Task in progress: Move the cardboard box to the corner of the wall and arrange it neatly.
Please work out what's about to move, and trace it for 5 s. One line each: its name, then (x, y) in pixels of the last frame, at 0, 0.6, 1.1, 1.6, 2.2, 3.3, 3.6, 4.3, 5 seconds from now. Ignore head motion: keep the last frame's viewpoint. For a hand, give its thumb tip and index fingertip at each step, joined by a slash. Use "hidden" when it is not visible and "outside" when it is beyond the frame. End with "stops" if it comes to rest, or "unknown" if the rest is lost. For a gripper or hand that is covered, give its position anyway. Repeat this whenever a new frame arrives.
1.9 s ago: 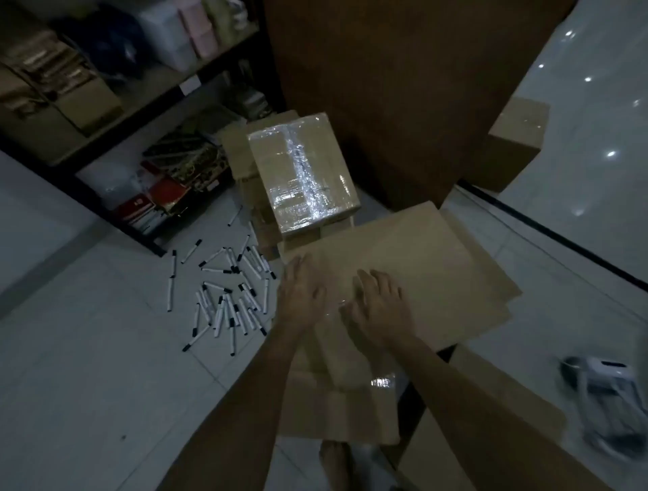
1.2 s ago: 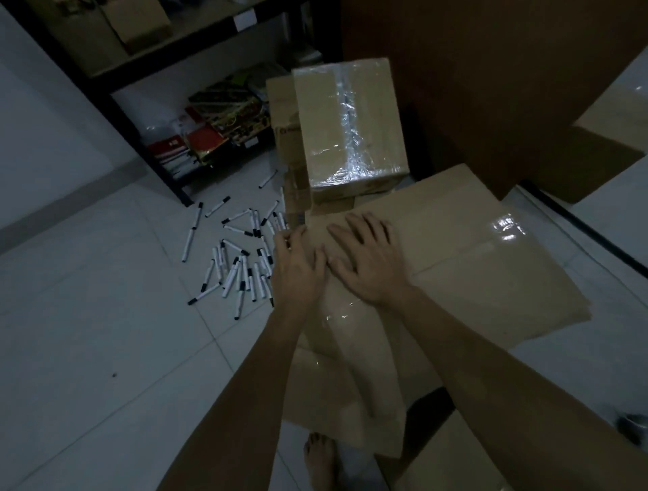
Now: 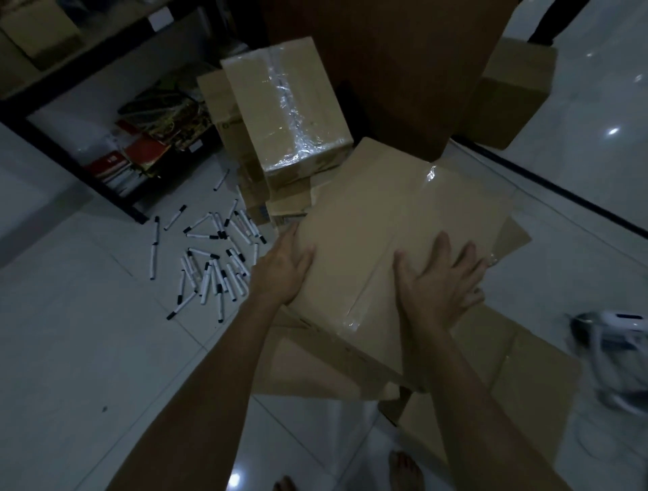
brown cardboard box with printed label: (390, 258) (377, 277) (347, 294) (348, 300) (342, 305) (273, 343) (67, 381) outside outside
left hand: (312, 244)/(296, 220) (301, 304)/(269, 288) (286, 352)/(247, 348) (274, 310)/(238, 293) (261, 281)/(232, 257) (77, 337)/(71, 285) outside unknown
right hand: (403, 254)/(446, 237) (392, 268)/(419, 237) (357, 279)/(372, 240) (377, 259)/(402, 212) (380, 239)/(394, 198) (306, 198)/(323, 145) outside unknown

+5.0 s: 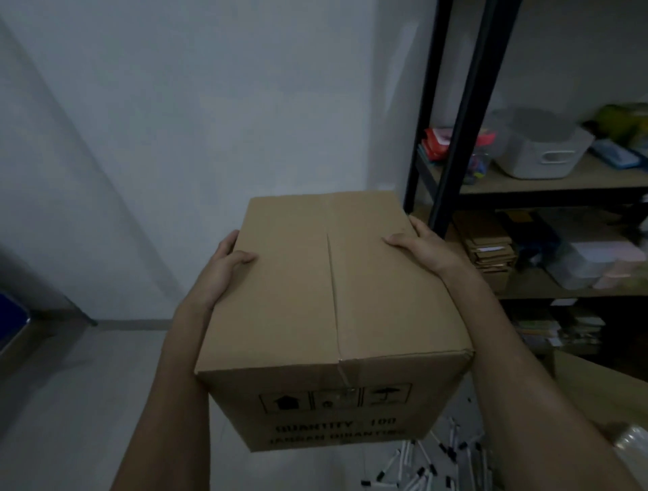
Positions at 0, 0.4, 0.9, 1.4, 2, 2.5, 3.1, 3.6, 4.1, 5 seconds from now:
brown cardboard box with printed label: (332, 309) (316, 247) (291, 233) (307, 318) (314, 358) (315, 354) (314, 356) (316, 360) (309, 355) (285, 351)
left hand: (250, 255)/(243, 232) (245, 205)/(245, 186) (236, 197)/(232, 181) (271, 293)/(269, 279) (290, 336)/(290, 321) (292, 329)/(292, 317) (321, 349)/(318, 339) (322, 367)/(321, 361) (303, 361)/(306, 356) (289, 358)/(291, 352)
right hand: (383, 236)/(404, 218) (357, 186)/(378, 175) (330, 190)/(351, 179) (335, 288)/(348, 278) (341, 335)/(355, 325) (343, 336)/(356, 327) (338, 353)/(336, 346) (336, 363)/(333, 353) (319, 364)/(319, 353) (304, 358)/(307, 349)

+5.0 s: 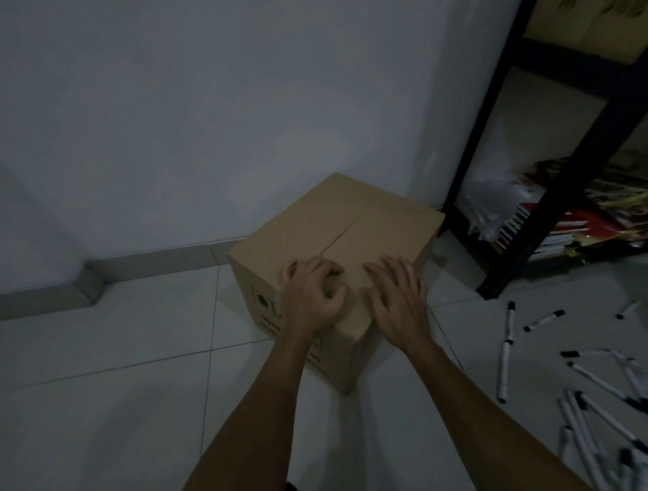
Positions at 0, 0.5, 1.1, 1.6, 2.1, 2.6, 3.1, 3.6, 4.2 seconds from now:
brown cardboard box with printed label: (334, 268) (332, 264) (329, 252) (325, 251) (355, 246) (360, 245) (357, 240) (345, 242) (345, 242)
left hand: (341, 286)/(340, 275) (321, 303)/(328, 297) (249, 262)/(255, 248) (239, 250)/(231, 232) (294, 244)/(282, 233) (324, 245)/(315, 235) (327, 250)/(318, 226) (476, 217)/(456, 210) unknown
right hand: (372, 284)/(369, 265) (350, 290)/(348, 271) (289, 274)/(305, 250) (282, 266)/(298, 242) (331, 259)/(342, 235) (340, 255)/(351, 231) (364, 247)/(370, 225) (561, 255)/(560, 247) unknown

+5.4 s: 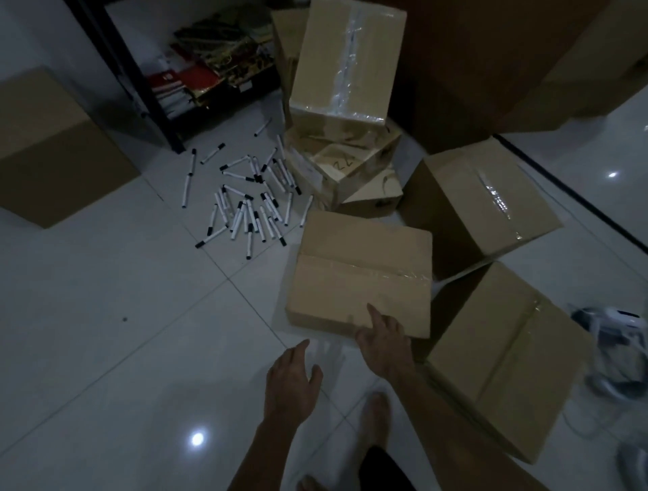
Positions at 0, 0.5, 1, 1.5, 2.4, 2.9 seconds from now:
brown cardboard box with taped seam: (360, 275) (360, 275) (349, 263) (335, 262) (327, 265) (328, 281)
left hand: (316, 362)/(307, 336) (362, 355)/(344, 335) (360, 324)/(343, 304) (326, 323)/(315, 302) (365, 313)/(339, 295) (323, 330)/(310, 304)
right hand: (359, 326)/(373, 302) (388, 329)/(392, 302) (376, 311)/(383, 289) (347, 322)/(361, 299) (380, 271)/(393, 247) (368, 303)/(387, 284)

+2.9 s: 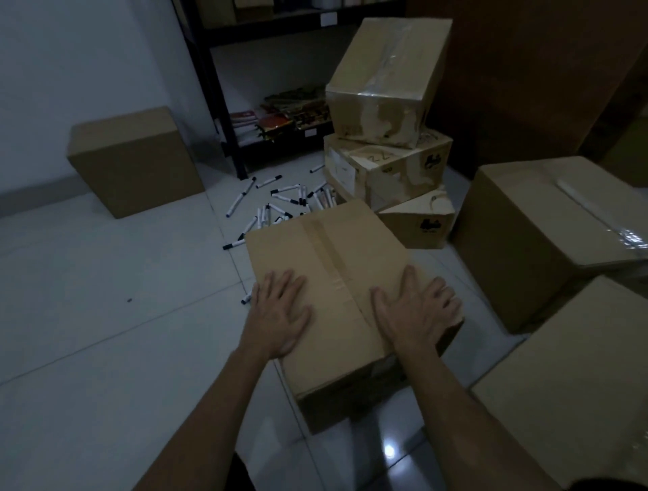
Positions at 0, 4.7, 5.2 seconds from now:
brown cardboard box with taped seam: (349, 304) outside outside
left hand: (308, 305)/(301, 274) outside unknown
right hand: (379, 286)/(413, 274) outside unknown

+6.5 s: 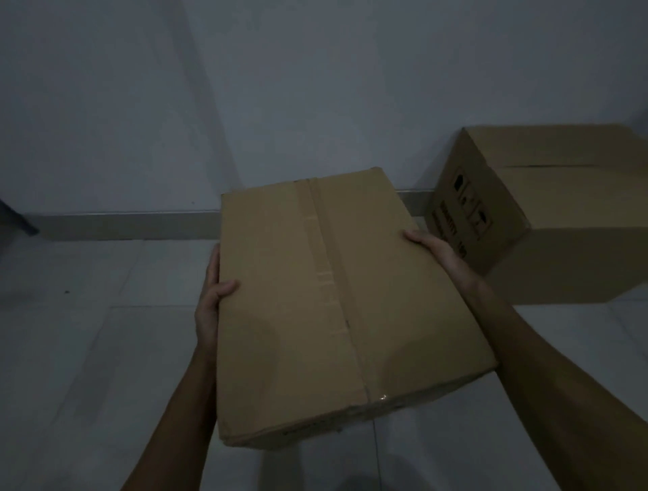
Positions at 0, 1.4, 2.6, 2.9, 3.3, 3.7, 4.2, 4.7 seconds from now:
brown cardboard box with taped seam: (342, 304) (353, 284) (380, 247) (382, 227) (382, 216) (407, 194) stops
left hand: (233, 283)/(225, 247) (339, 313)/(334, 271) (415, 263)/(396, 228) (427, 227)/(402, 206) (426, 215)/(403, 198) (436, 221)/(421, 219) unknown
right hand: (404, 235)/(389, 239) (413, 270)/(434, 243) (474, 246)/(474, 233) (483, 208)/(481, 206) (486, 199)/(480, 196) (535, 226)/(534, 204) unknown

